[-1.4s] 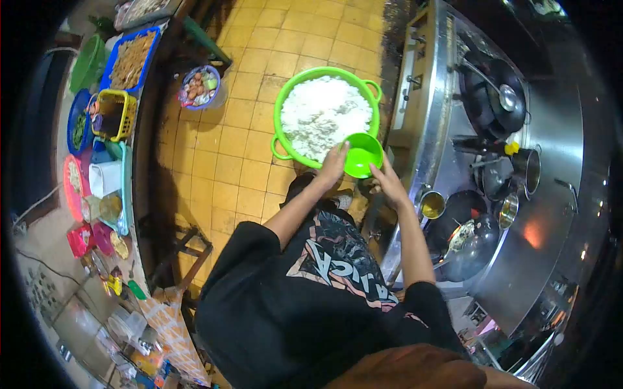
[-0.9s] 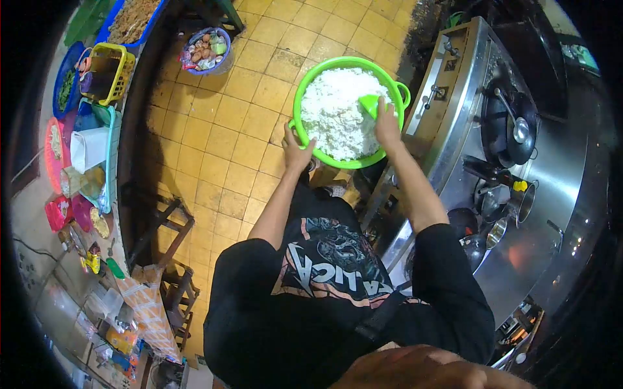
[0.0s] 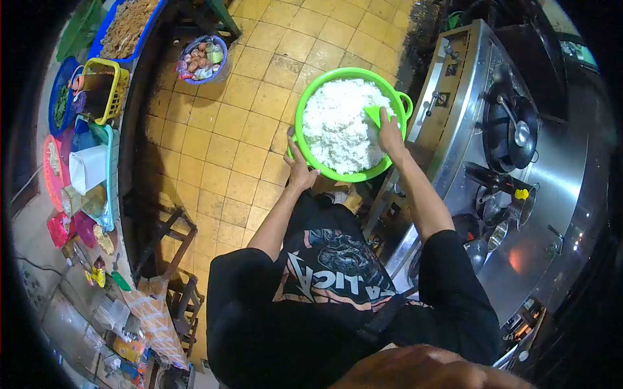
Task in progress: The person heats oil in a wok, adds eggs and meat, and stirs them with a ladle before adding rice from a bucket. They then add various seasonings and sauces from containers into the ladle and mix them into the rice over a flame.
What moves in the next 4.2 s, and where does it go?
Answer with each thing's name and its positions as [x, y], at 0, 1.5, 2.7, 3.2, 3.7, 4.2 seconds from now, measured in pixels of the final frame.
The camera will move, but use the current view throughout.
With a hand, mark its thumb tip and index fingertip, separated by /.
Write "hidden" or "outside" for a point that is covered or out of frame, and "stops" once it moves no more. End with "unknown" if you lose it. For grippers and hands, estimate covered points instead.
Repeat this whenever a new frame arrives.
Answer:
small green plastic bowl: [375, 115] [387, 99] [425, 165] [475, 278] [427, 198] [392, 124]
left hand: [319, 169]/[288, 138] [321, 169]/[292, 136] [435, 143]/[446, 151] [425, 192]/[420, 193] [409, 167]/[401, 154] [361, 142]/[373, 128]
right hand: [384, 129]/[382, 105] [393, 115]/[397, 94] [435, 196]/[436, 187] [474, 284]/[486, 289] [427, 214]/[454, 204] [419, 226]/[423, 218]

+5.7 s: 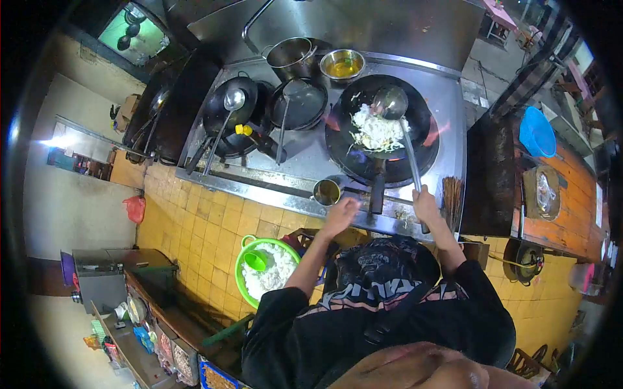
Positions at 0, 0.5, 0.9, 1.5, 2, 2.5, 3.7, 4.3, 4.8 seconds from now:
black wok with long handle: [381, 124] [381, 122] [382, 143] [378, 138] [378, 120] stops
long metal ladle with dark grip: [407, 144] [398, 131] [399, 165] [413, 164] [398, 150] [374, 103] [386, 109] [386, 107] [379, 96]
left hand: [358, 203]/[354, 202] [388, 184]/[390, 187] [398, 182]/[395, 187] [386, 210]/[383, 216] [381, 187]/[378, 188] [354, 219]/[354, 214] [332, 221]/[332, 220] stops
right hand: [413, 186]/[420, 187] [407, 166]/[416, 168] [446, 205]/[445, 188] [448, 215]/[446, 191] [411, 175]/[412, 176] [378, 60]/[378, 67] [390, 71]/[392, 83] [390, 72]/[393, 80] [403, 65]/[404, 76]

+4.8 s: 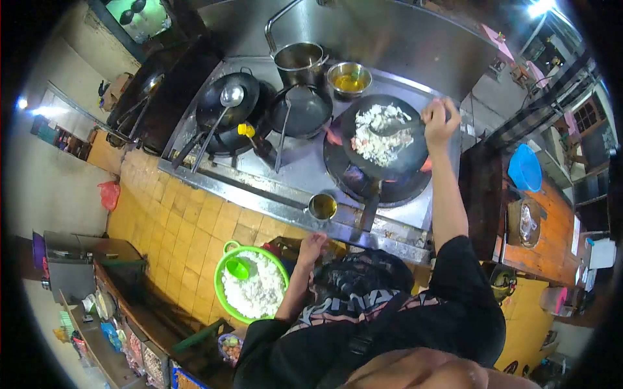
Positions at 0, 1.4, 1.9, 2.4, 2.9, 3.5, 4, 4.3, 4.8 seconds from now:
black wok with long handle: [384, 135] [384, 135] [384, 135] [384, 135] [386, 138] [385, 169] [386, 165] [389, 172] [386, 157]
long metal ladle with dark grip: [407, 124] [401, 123] [405, 124] [407, 127] [400, 171] [404, 200] [407, 207] [409, 205] [430, 195]
left hand: [324, 234]/[325, 234] [322, 236]/[323, 236] [325, 234]/[326, 234] [338, 227]/[337, 227] [381, 206]/[382, 208] [391, 233]/[389, 240] [387, 221]/[385, 228] [395, 237]/[391, 244] [381, 216]/[378, 220]
right hand: [435, 98]/[433, 109] [424, 91]/[421, 99] [421, 84]/[416, 93] [410, 109]/[411, 116] [398, 201]/[398, 198] [435, 250]/[432, 227] [435, 253]/[431, 232] [434, 253]/[432, 233] [456, 249]/[457, 225]

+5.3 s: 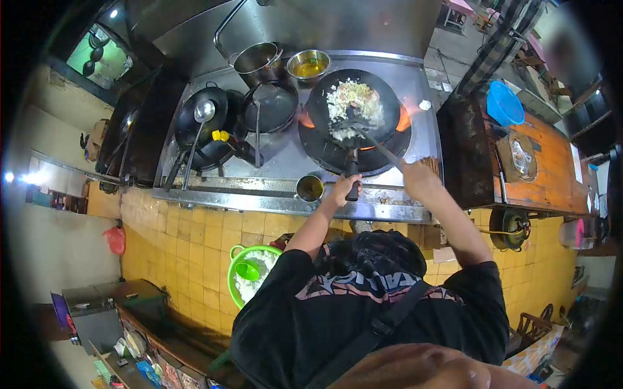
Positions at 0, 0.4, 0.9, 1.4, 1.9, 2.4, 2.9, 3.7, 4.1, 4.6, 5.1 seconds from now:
black wok with long handle: [352, 108] [353, 127] [355, 126] [352, 109] [347, 108] [340, 113] [347, 109] [356, 132] [356, 121] [353, 109] [352, 125]
long metal ladle with dark grip: [380, 148] [380, 154] [392, 148] [371, 133] [390, 144] [368, 147] [372, 122] [380, 150] [401, 132] [383, 121] [383, 157]
left hand: [361, 173]/[359, 175] [362, 169]/[361, 174] [367, 186]/[368, 192] [361, 172]/[359, 173] [360, 173]/[358, 174] [360, 174]/[358, 175] [361, 174]/[359, 174] [379, 190]/[379, 197] [375, 192]/[373, 197] [362, 173]/[361, 175] [362, 172]/[362, 179]
right hand: [407, 173]/[403, 159] [428, 188]/[418, 169] [426, 192]/[423, 174] [386, 159]/[392, 165] [405, 174]/[411, 175] [389, 173]/[396, 178] [386, 148]/[392, 157] [426, 185]/[420, 172] [438, 181]/[436, 162] [393, 153]/[401, 155] [429, 190]/[427, 177]

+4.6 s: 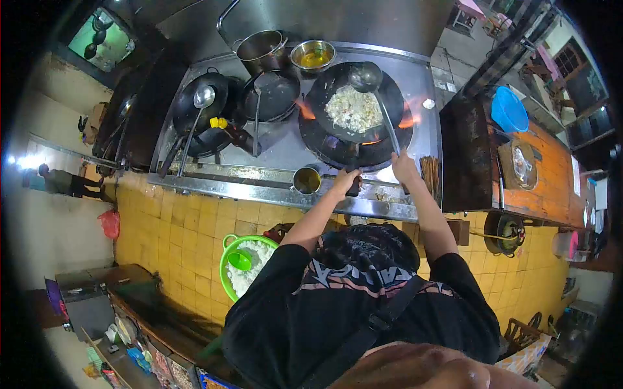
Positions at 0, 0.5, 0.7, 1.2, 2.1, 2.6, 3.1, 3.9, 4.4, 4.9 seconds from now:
black wok with long handle: [356, 103] [355, 118] [358, 131] [355, 118] [358, 130] [355, 124] [355, 122] [355, 107] stops
long metal ladle with dark grip: [386, 117] [384, 154] [387, 150] [405, 132] [383, 148] [383, 166] [379, 153] [392, 120] [373, 87] [362, 92]
left hand: [361, 168]/[360, 170] [362, 168]/[361, 175] [381, 193]/[381, 201] [363, 181]/[361, 184] [375, 164]/[373, 171] [367, 174]/[366, 181] [368, 185]/[367, 190] [366, 170]/[363, 171] stops
right hand: [393, 150]/[401, 153] [429, 192]/[427, 178] [429, 190]/[423, 174] [433, 183]/[433, 161] [423, 187]/[418, 167] [415, 209]/[414, 187] [406, 202]/[408, 186] [409, 173]/[411, 168] [398, 59]/[386, 67] [378, 45]/[373, 58]

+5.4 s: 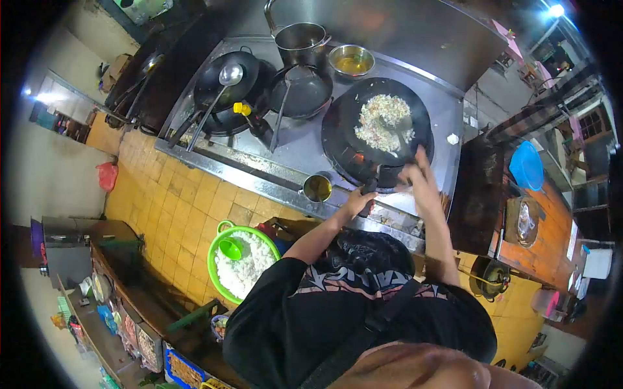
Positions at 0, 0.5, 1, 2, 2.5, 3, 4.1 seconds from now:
long metal ladle with dark grip: [403, 144] [418, 145] [402, 184] [444, 368] outside outside outside
left hand: [377, 191]/[375, 192] [372, 202]/[368, 198] [335, 228]/[339, 229] [412, 377]/[408, 374] outside outside outside
right hand: [409, 163]/[411, 151] [422, 188]/[429, 173] [408, 220]/[403, 220] outside outside outside outside

